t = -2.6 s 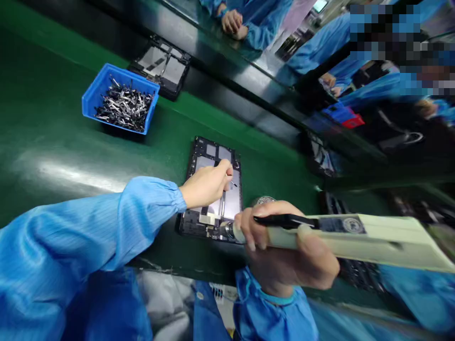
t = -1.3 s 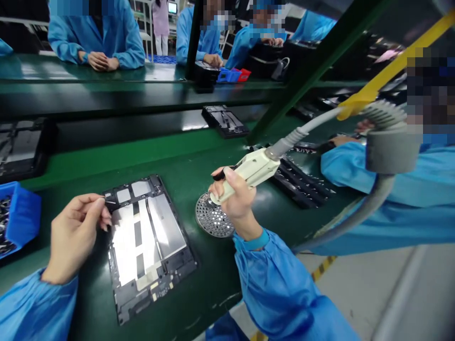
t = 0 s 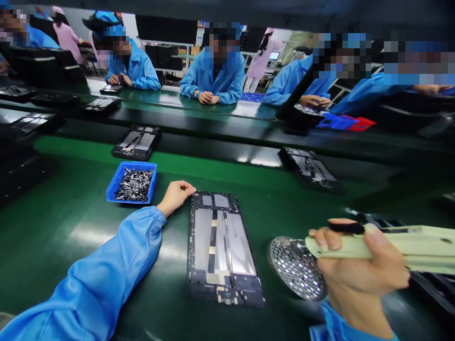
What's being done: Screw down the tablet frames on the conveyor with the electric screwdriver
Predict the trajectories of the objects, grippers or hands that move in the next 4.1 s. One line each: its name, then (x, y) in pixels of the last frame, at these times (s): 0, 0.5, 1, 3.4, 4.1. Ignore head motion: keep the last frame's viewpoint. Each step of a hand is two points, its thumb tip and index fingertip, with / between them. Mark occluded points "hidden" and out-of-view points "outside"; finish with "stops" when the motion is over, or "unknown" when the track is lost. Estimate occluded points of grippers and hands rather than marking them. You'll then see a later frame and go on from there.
cream electric screwdriver: (384, 246) (251, 164) (208, 162) (381, 224) (358, 215)
left hand: (195, 189)/(193, 192) (194, 191)/(194, 193) (194, 193)/(197, 195) (224, 203)/(228, 201) (231, 198)/(224, 204)
right hand: (360, 226)/(330, 225) (229, 157)/(221, 168) (195, 153)/(193, 163) (344, 205)/(344, 216) (319, 205)/(316, 209)

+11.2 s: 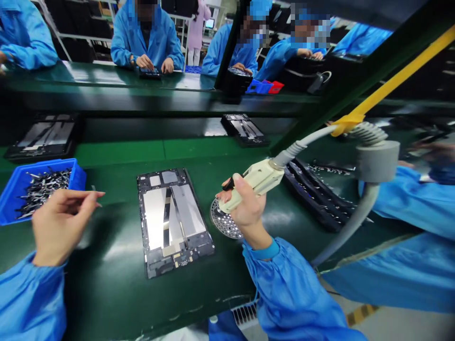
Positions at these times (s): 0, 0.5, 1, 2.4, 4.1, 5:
cream electric screwdriver: (252, 184) (252, 186) (249, 188) (238, 241) hidden (140, 137)
small metal bracket: hidden (110, 198) (120, 206) (188, 213) (142, 176) (153, 175)
right hand: (232, 176)/(228, 186) (233, 176)/(230, 183) (231, 177)/(230, 185) (222, 238)/(193, 232) unknown

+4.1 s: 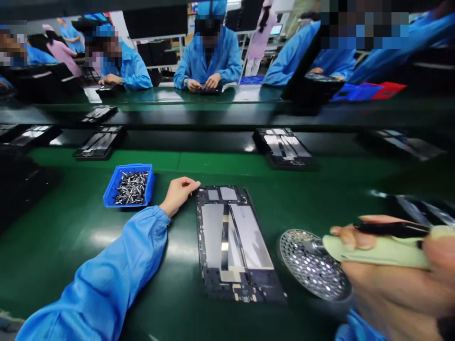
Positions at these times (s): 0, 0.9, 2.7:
cream electric screwdriver: hidden (216, 151) (433, 198)
black tablet frame: (235, 241) (235, 241) (229, 219)
small metal bracket: (200, 185) (209, 185) hidden
left hand: (201, 182)/(196, 187) (208, 187)/(201, 191) (236, 263)/(250, 246)

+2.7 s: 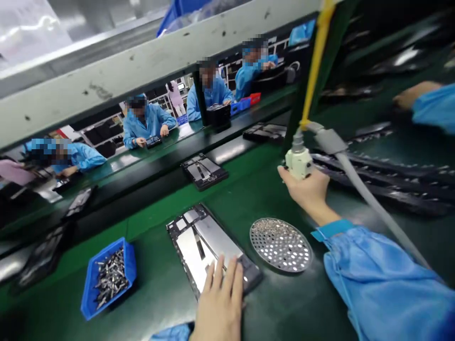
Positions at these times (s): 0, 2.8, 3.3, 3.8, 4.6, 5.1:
cream electric screwdriver: (299, 163) (290, 201) (283, 208) (282, 209) (235, 307) (224, 312)
small metal bracket: hidden hidden hidden (114, 263) (172, 265) (203, 260)
right hand: (277, 169)/(286, 173) (263, 202)/(266, 214) (259, 208)/(256, 213) (260, 205)/(258, 212) (227, 314)/(213, 304) (210, 320)/(212, 321)

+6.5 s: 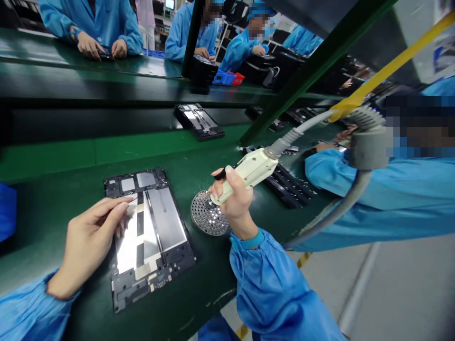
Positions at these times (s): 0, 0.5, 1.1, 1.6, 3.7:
cream electric screwdriver: (245, 174) (259, 176) (242, 176) (92, 138) (249, 155)
black tablet frame: (147, 235) (147, 235) (147, 235) (147, 235) (105, 142)
small metal bracket: (133, 199) (109, 175) (117, 182) (121, 179) hidden
left hand: (127, 203)/(131, 203) (102, 175)/(103, 181) (114, 181)/(116, 184) (116, 180)/(120, 182) (103, 179)/(109, 175)
right hand: (227, 167)/(215, 176) (240, 169)/(223, 176) (231, 167)/(212, 173) (53, 126)/(77, 143) (229, 146)/(233, 159)

